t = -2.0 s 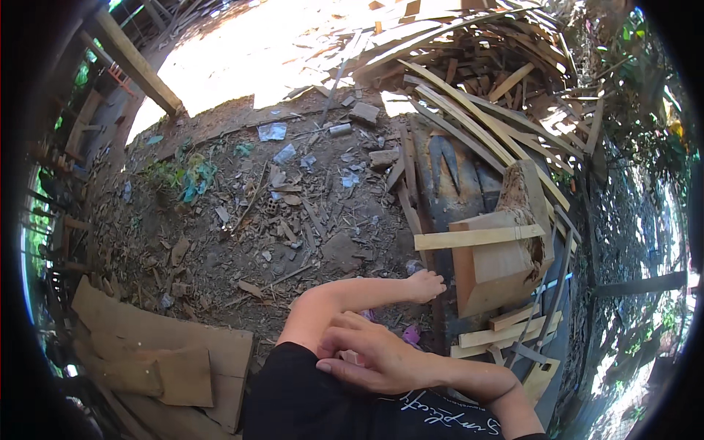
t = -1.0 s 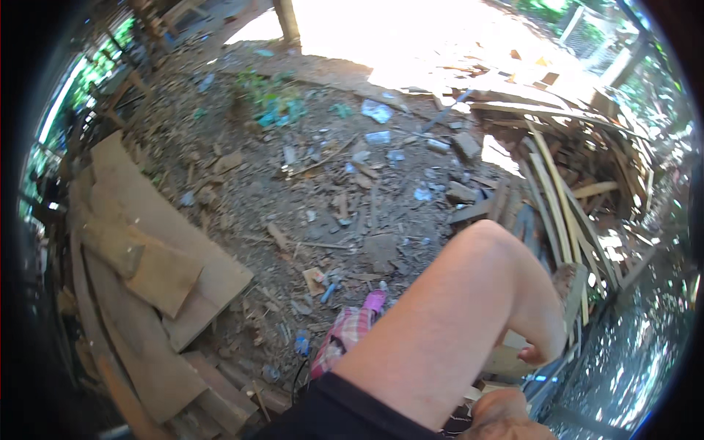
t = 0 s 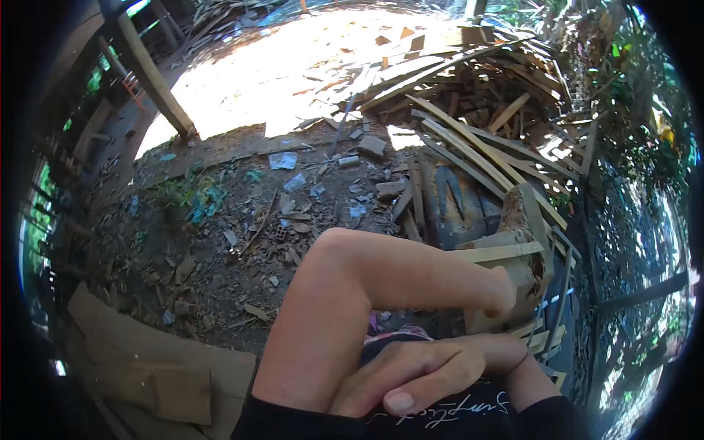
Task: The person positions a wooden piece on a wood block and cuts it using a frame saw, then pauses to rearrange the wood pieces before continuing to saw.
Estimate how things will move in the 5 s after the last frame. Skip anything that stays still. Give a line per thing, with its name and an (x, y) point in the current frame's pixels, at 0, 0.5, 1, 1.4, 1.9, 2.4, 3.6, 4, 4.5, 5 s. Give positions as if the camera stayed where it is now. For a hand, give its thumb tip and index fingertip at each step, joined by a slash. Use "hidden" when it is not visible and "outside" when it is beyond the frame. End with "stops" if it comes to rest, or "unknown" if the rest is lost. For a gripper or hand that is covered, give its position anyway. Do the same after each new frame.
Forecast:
wooden frame saw: (559, 297) (559, 297) (559, 297) (559, 297) (559, 297) (559, 297) (559, 297) (559, 297) (559, 297) (597, 303)
left hand: (481, 312)/(489, 304) (545, 396)/(542, 384) (533, 374)/(524, 384) (522, 309)/(531, 360) (529, 343)/(544, 370) (550, 372)/(590, 367) (496, 303)/(522, 338) (451, 317)/(493, 282) (385, 309)/(378, 298) (428, 318)/(423, 317)
right hand: (393, 375)/(358, 357) (496, 206)/(487, 207) (434, 246)/(431, 245) (321, 192)/(322, 190) (287, 205)/(287, 199) (318, 235)/(310, 230) (353, 272)/(349, 267) (446, 343)/(445, 342) (530, 366)/(522, 370) (534, 357)/(524, 357)

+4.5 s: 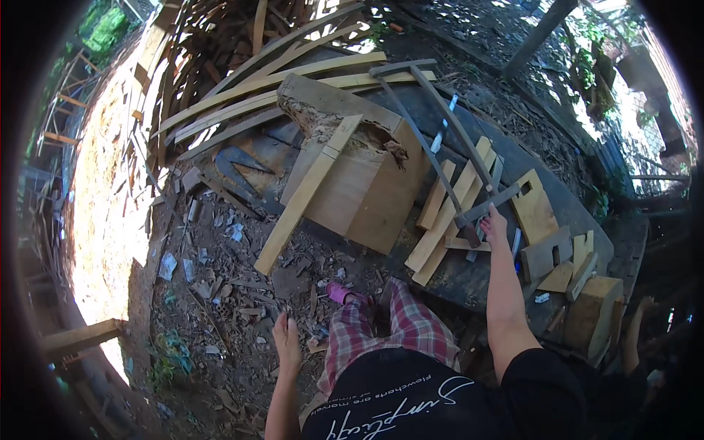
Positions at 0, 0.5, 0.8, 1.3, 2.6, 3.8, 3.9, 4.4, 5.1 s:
light wooden slat with pencil marks: (308, 192) (308, 192) (306, 193) (302, 189) (295, 193) (299, 186) (299, 184) (297, 188) (306, 174)
wooden frame saw: (449, 143) (462, 128) (473, 106) (473, 68) (365, 121) (313, 135) (324, 128) (335, 123) (294, 124)
left hand: (293, 326)/(284, 318) (333, 291)/(331, 291) (321, 173)/(309, 167) (321, 159)/(309, 155) (295, 153)/(292, 161) (302, 152)/(304, 157) (302, 153)/(306, 159) (300, 152)/(301, 156) (313, 145)/(310, 147)
right hand: (488, 203)/(486, 210) (483, 192)/(474, 201) (497, 189)/(493, 200) (532, 186)/(526, 194) (441, 188)/(441, 194) (424, 199)/(424, 202) (414, 196)/(416, 198) (405, 195)/(407, 196) (406, 193)/(409, 195)

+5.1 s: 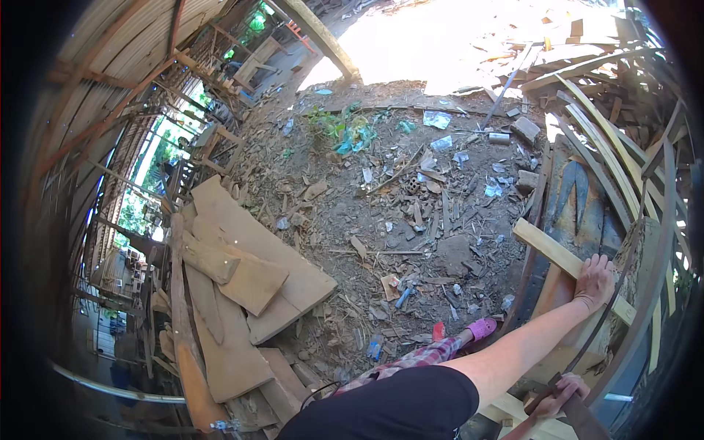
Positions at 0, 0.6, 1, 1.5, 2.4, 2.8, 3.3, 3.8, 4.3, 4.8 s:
wooden frame saw: (651, 280) (641, 302) (645, 289) (647, 296) (651, 278) (655, 270) (648, 293) (642, 296) (632, 303) (642, 306)
left hand: (608, 274)/(607, 271) (609, 265)/(606, 265) stops
right hand: (569, 383)/(565, 385) (552, 418)/(547, 417) (569, 396)/(565, 397) (564, 409)/(561, 409) (583, 388)/(580, 388) (587, 377)/(584, 378) (575, 384)/(576, 384) (569, 389)/(565, 392) stops

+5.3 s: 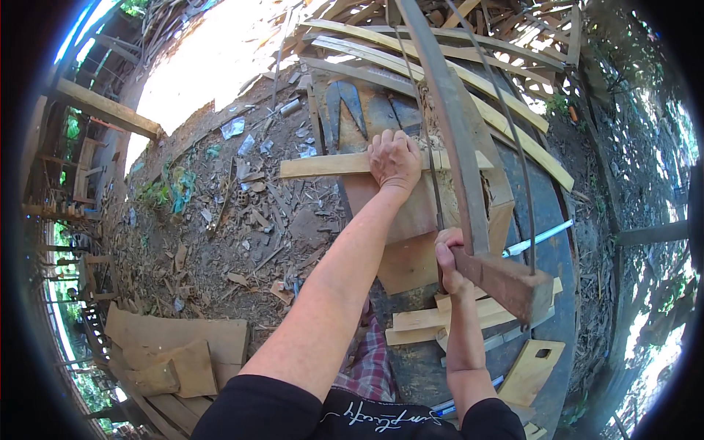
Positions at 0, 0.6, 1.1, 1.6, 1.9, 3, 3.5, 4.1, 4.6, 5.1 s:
wooden frame saw: (458, 137) (474, 116) (464, 111) (475, 141) (457, 165) (482, 170) (481, 174) (480, 156) (485, 163) (494, 193)
left hand: (407, 136)/(403, 142) (414, 139)/(409, 145) (415, 139)/(408, 144) (406, 134)/(402, 140) (410, 139)/(408, 143) (417, 143)/(415, 145) stops
right hand: (438, 245)/(444, 246) (442, 231)/(455, 223) (422, 242)/(444, 229) (431, 277)/(433, 282) (436, 299)/(442, 298) (431, 297)/(438, 300) (428, 296)/(438, 297) (434, 266)/(442, 269) (432, 282)/(442, 287) (428, 314)/(438, 317)

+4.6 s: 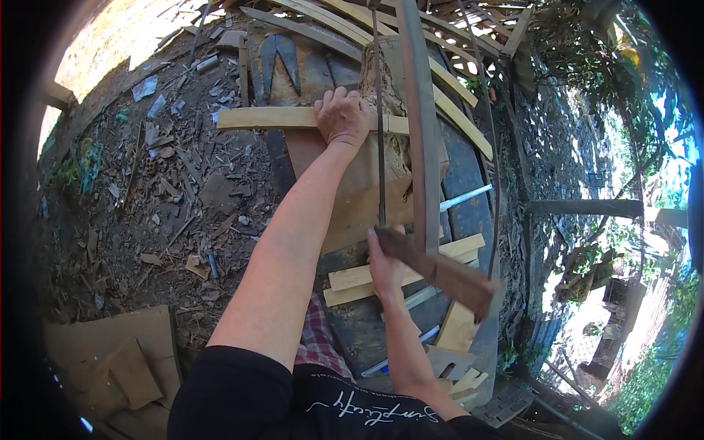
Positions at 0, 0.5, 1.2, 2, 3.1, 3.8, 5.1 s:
light wooden slat with pencil marks: (321, 118) (320, 118) (321, 120) (328, 124) (304, 149) stops
wooden frame saw: (422, 126) (432, 153) (424, 117) (439, 120) (375, 132) (401, 150) (398, 140)
left hand: (360, 100)/(356, 104) (361, 100)/(357, 105) (362, 102)/(357, 103) (364, 106)/(362, 109) (327, 120)/(324, 124) (333, 121)/(331, 125) (332, 119)/(330, 120)
right hand: (369, 238)/(378, 242) (372, 269)/(381, 271) (374, 215)/(382, 217) (370, 243)/(374, 245) (366, 230)/(374, 230) (371, 273)/(377, 269) (363, 245)/(369, 246)

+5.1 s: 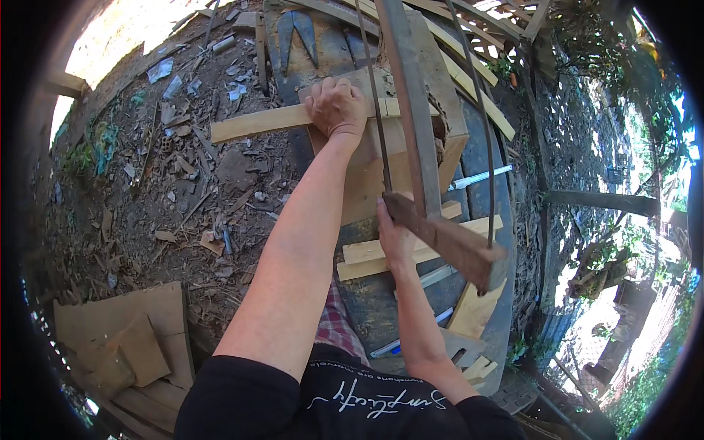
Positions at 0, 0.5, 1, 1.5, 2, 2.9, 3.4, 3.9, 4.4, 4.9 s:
light wooden slat with pencil marks: (321, 113) (320, 109) (319, 114) (327, 114) (327, 115) (338, 122) (337, 128) (347, 116) (341, 126) (341, 128)
wooden frame saw: (416, 110) (429, 109) (420, 94) (453, 133) (451, 136) (505, 276) (479, 290) (477, 279) (481, 275) (481, 275)
left hand: (349, 88)/(347, 89) (353, 87)/(351, 88) (355, 90)/(354, 90) (362, 94)/(359, 98) (359, 92)/(354, 92) (370, 147)/(373, 125) (359, 146)/(366, 130) (374, 137)/(394, 119) (330, 139)/(350, 108) (271, 100)/(266, 110)
right hand: (379, 216)/(385, 218) (379, 199)/(386, 200) (377, 194)/(388, 193) (379, 262)/(387, 264) (384, 261)/(394, 260) (418, 310)/(410, 311) (409, 297)/(397, 294) (402, 316)/(407, 326) (390, 210)/(406, 211) (394, 93)/(411, 90)

